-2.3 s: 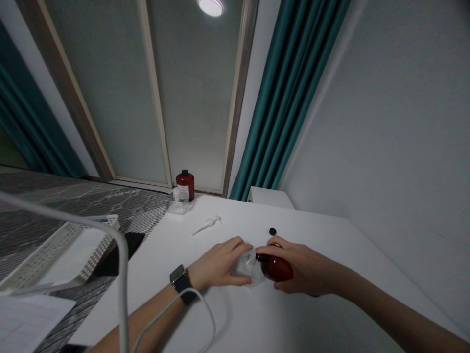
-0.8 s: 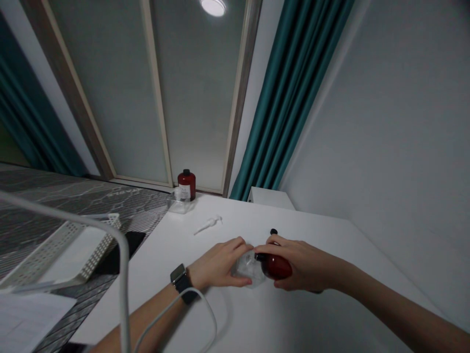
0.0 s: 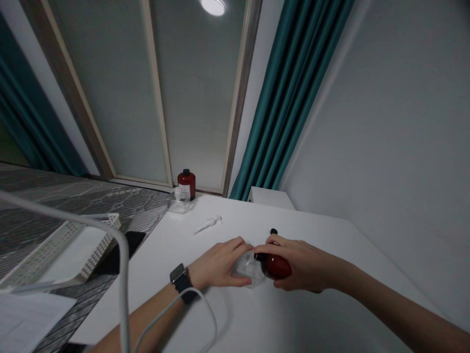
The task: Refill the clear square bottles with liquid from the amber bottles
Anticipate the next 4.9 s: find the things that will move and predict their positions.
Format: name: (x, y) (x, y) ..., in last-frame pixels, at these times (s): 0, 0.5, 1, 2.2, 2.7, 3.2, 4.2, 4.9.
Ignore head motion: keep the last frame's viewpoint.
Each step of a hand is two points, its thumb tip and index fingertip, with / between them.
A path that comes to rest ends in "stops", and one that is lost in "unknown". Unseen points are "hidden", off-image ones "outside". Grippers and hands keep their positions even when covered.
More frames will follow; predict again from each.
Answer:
left hand: (250, 285)/(255, 254) (249, 286)/(255, 254) (249, 285)/(253, 255) (247, 286)/(249, 258) (247, 286)/(247, 259) stops

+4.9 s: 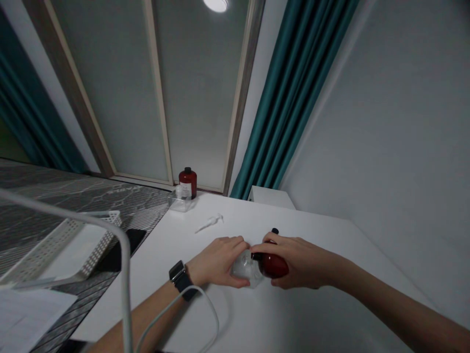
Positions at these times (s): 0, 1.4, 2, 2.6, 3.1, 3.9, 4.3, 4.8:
left hand: (249, 287)/(246, 258) (242, 279)/(241, 253) stops

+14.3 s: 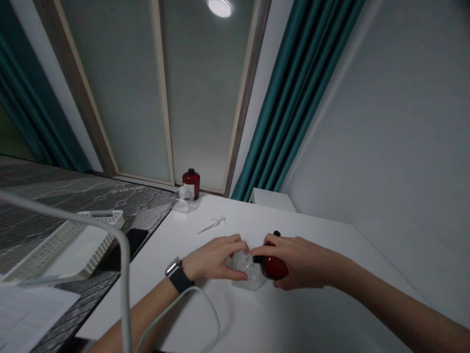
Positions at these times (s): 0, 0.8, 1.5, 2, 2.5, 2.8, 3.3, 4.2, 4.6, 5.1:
left hand: (246, 282)/(248, 258) (246, 282)/(250, 258) (246, 282)/(250, 258) (247, 282)/(249, 253) (243, 281)/(247, 251) (242, 282)/(246, 252) (242, 282)/(246, 252) (242, 283)/(246, 252) (242, 282)/(246, 252) (239, 274)/(243, 250)

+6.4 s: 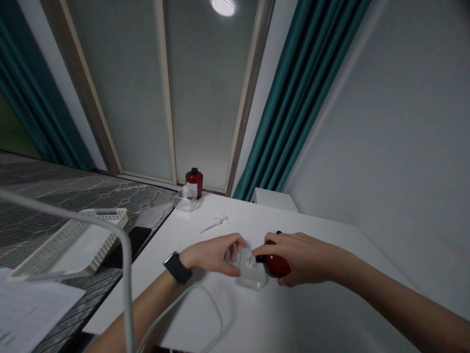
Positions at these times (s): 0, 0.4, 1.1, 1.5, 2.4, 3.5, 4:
left hand: (238, 278)/(245, 253) (238, 277)/(245, 253) (238, 276)/(245, 253) (238, 276)/(245, 253) (235, 271)/(244, 252) (237, 259)/(244, 253) (240, 264)/(246, 252)

